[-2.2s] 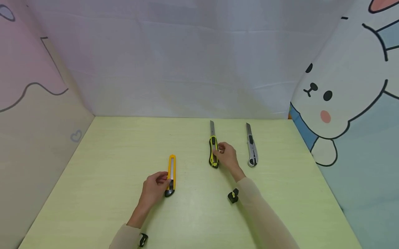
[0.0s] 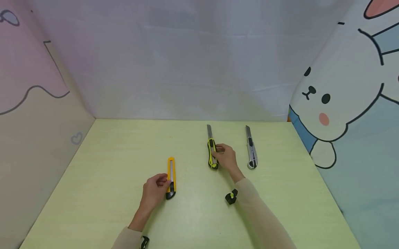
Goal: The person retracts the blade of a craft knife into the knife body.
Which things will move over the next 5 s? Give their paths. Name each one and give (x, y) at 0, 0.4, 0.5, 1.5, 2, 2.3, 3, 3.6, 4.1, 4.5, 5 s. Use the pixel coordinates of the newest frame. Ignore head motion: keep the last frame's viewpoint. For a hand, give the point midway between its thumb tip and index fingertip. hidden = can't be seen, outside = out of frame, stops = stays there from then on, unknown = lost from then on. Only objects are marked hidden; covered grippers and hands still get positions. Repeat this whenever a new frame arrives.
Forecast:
green and black craft knife: (212, 150) (212, 150) (212, 149) (208, 152) (207, 155) (205, 157) (203, 163) (204, 164) (206, 166) (208, 167) (210, 170)
left hand: (168, 179) (169, 176) (170, 175) (181, 168) (186, 166) (191, 165) (200, 167) (201, 169) (203, 171) (205, 172) (206, 174)
right hand: (213, 149) (213, 149) (213, 149) (209, 151) (207, 154) (205, 157) (203, 164) (205, 162) (207, 158) stops

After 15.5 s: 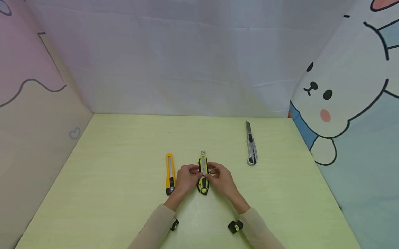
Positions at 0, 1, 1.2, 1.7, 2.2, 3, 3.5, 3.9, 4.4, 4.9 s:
right hand: (205, 169) (216, 163) (219, 160) (228, 152) (241, 146) (252, 142) (252, 145) stops

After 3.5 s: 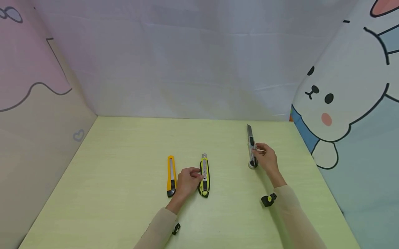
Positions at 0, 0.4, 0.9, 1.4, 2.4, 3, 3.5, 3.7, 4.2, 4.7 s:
left hand: (201, 174) (201, 174) (201, 174) (201, 174) (200, 174) (201, 168) (204, 164) (206, 163) (212, 162) (218, 162)
right hand: (253, 147) (254, 150) (253, 151) (252, 150) (253, 151) (254, 151) (253, 152) (253, 152) (254, 154) (251, 156)

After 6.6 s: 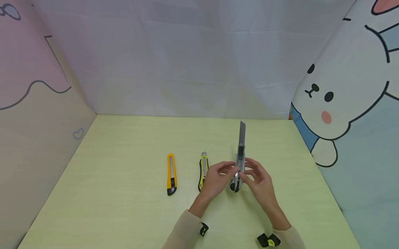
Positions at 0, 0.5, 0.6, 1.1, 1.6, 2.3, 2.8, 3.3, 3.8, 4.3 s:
silver craft knife: (240, 161) (238, 162) (238, 162) (240, 166) (241, 167) stops
right hand: (241, 167) (240, 166) (240, 166) (242, 164) (243, 160) (241, 158) (238, 159) stops

